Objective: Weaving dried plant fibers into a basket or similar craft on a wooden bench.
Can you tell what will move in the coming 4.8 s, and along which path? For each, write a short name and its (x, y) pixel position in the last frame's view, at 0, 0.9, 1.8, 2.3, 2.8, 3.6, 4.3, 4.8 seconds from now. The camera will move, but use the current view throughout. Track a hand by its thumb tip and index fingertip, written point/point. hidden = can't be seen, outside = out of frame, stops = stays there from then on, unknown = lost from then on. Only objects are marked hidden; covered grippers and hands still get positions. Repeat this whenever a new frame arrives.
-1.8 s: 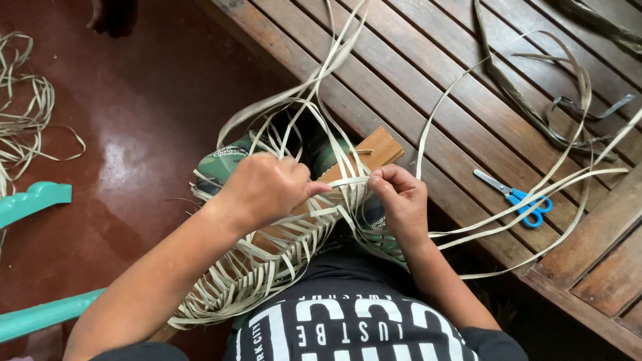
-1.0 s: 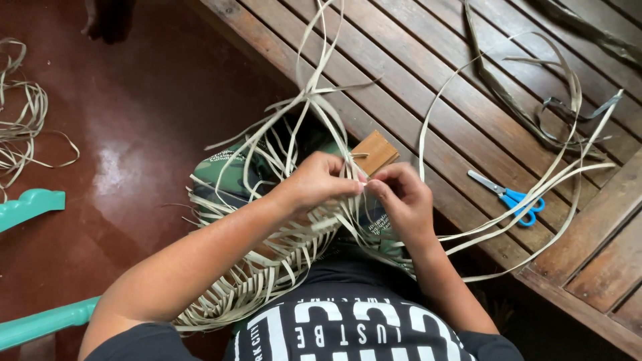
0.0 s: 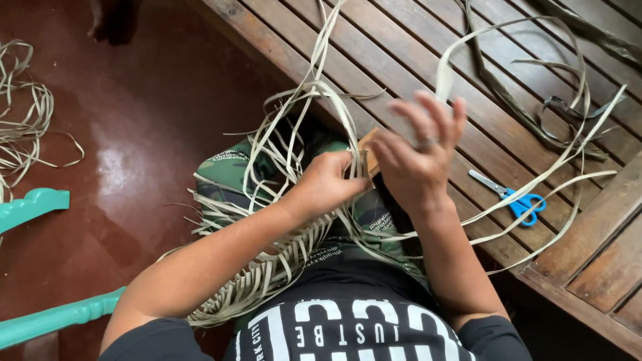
woven dried-fiber piece on a wooden slat: (301, 241) (301, 237) (293, 259) (291, 263) (291, 269) (268, 218) stops
left hand: (381, 186)/(356, 187) (343, 195)/(334, 191) (342, 199)/(333, 213) (346, 203)/(341, 211) (354, 209)/(356, 217) (357, 212)/(350, 223) (359, 208)/(353, 219) (359, 211)/(350, 217)
right hand: (367, 135)/(378, 136) (363, 184)/(366, 187) (365, 183)/(371, 190) (360, 226)/(354, 212) (378, 208)/(380, 198) (385, 179)/(387, 179) (372, 214)/(370, 212) (369, 203)/(375, 201)

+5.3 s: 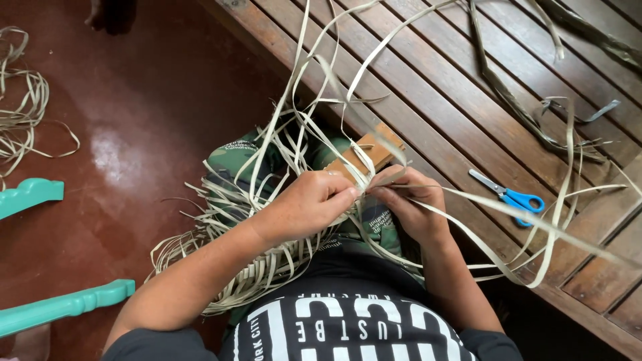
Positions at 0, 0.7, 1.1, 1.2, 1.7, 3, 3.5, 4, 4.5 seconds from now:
woven dried-fiber piece on a wooden slat: (291, 251) (291, 261) (285, 260) (285, 259) (290, 261) (298, 251) (291, 257) (273, 208) (270, 208)
left hand: (351, 193)/(339, 214) (359, 200)/(346, 209) (361, 197)/(353, 205) (363, 197)/(358, 205) (360, 191)/(357, 194) (357, 184)/(361, 182) (360, 182)/(363, 184) (366, 185)/(371, 186) (356, 176)/(363, 173)
right hand: (368, 191)/(372, 191) (372, 184)/(373, 183) (374, 201)/(374, 201) (367, 209)/(368, 207) (372, 201)/(367, 200) (363, 215)/(368, 209) (378, 197)/(377, 197) (383, 175)/(385, 166) (379, 203)/(406, 171)

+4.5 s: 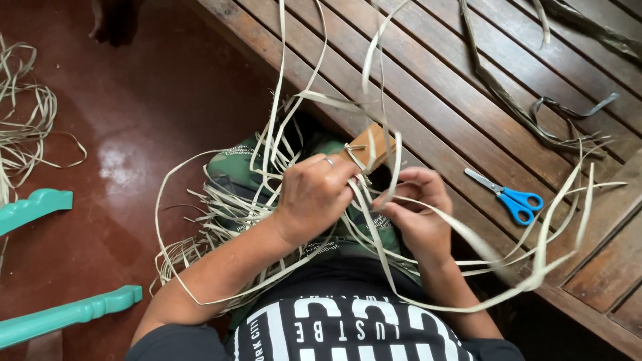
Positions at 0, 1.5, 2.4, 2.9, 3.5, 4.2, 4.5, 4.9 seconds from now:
woven dried-fiber piece on a wooden slat: (263, 213) (301, 241) (297, 236) (299, 236) (300, 236) (304, 225) (308, 231) (302, 226)
left hand: (348, 179)/(355, 176) (365, 171)/(351, 177) (333, 162)/(339, 169) (329, 162)/(340, 168) (365, 165)/(357, 167) (320, 177)/(323, 162) (316, 184)/(323, 182) (267, 189)/(260, 202)
right hand: (371, 205)/(398, 173) (354, 220)/(352, 210) (505, 171)/(515, 165) (550, 173)/(565, 158) (358, 208)/(368, 193) (370, 176)/(364, 170) (356, 175)/(352, 177) (357, 176)/(358, 182)

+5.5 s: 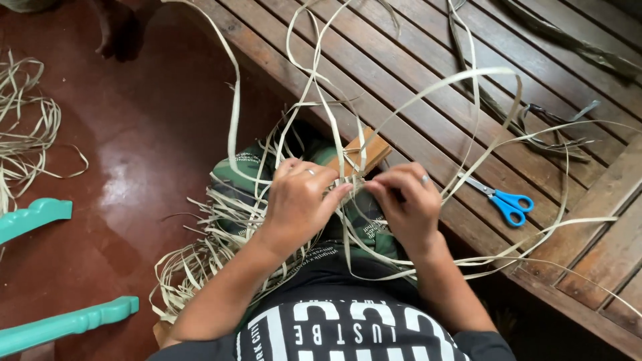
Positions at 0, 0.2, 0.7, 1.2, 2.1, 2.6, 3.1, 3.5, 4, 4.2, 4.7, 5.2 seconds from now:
woven dried-fiber piece on a wooden slat: (301, 251) (263, 221) (269, 219) (269, 219) (311, 229) (305, 219) (305, 220) (308, 235) (272, 219) stops
left hand: (351, 189)/(340, 178) (346, 182)/(337, 191) (349, 186)/(344, 198) (361, 190)/(352, 207) (362, 157)/(352, 157) (358, 123)/(332, 129) (334, 142)/(363, 132) (361, 183)/(333, 174) (372, 194)/(354, 201) (364, 194)/(352, 199) (370, 196)/(359, 204) (380, 192)/(357, 193)
right hand: (366, 181)/(376, 180) (355, 177)/(341, 170) (358, 169)/(352, 172) outside/(372, 15) (353, 189)/(356, 189) (354, 176)/(350, 183) (355, 179)/(352, 175) (367, 176)/(371, 161) (397, 183)/(336, 163) (384, 183)/(368, 180) (384, 70)/(400, 88) (393, 180)/(368, 174)

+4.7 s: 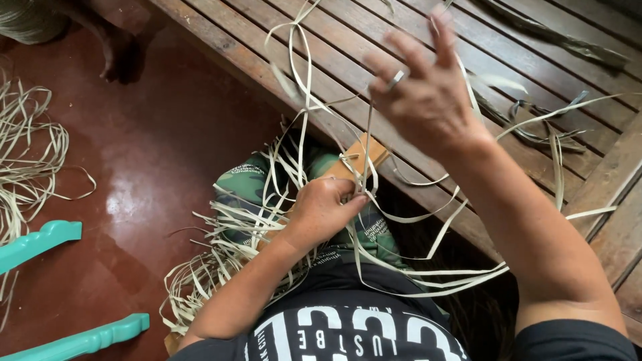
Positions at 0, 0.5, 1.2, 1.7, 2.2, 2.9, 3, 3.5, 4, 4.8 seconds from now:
woven dried-fiber piece on a wooden slat: (273, 227) (273, 225) (282, 224) (310, 235) (304, 222) (308, 241) (307, 239) (307, 234) (309, 241) (303, 255)
left hand: (366, 198)/(356, 205) (375, 193)/(354, 195) (373, 199)/(354, 204) (370, 185)/(362, 178) (363, 2)/outside (368, 181)/(357, 178) (370, 180)/(360, 175) (392, 162)/(380, 165) (356, 178)/(353, 174) (362, 187)/(353, 183)
right hand: (368, 76)/(385, 91) (386, 180)/(362, 176) (404, 87)/(400, 101) (384, 173)/(389, 165) (355, 192)/(351, 192) (352, 193)/(350, 193) (352, 193)/(352, 192) (356, 193)/(356, 194) (355, 192)/(358, 187) (358, 190)/(358, 187)

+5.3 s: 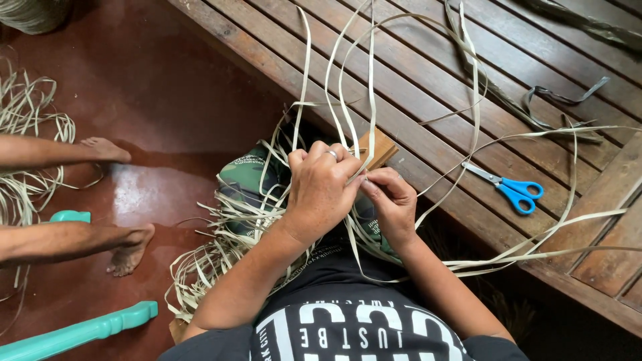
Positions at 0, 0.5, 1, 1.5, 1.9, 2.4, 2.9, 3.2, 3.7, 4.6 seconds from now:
woven dried-fiber piece on a wooden slat: (273, 219) (309, 243) (309, 242) (309, 240) (304, 244) (303, 223) (295, 254) (301, 224) (307, 239) (303, 233)
left hand: (362, 181)/(356, 176) (361, 177)/(356, 178) (362, 177)/(354, 176) (361, 176)/(356, 174) (368, 177)/(356, 183) (256, 126)/(264, 117) (334, 226)/(347, 185) (243, 129)/(236, 105) (358, 187)/(340, 176) (352, 173)/(349, 181)
right hand: (362, 181)/(364, 176) (358, 188)/(362, 179) (362, 181)/(363, 182) (362, 180)/(363, 181) (366, 184)/(365, 187) (369, 177)/(370, 183) (367, 176)/(366, 181) (371, 177)/(369, 179) (375, 176)/(369, 180) (376, 168)/(365, 169)

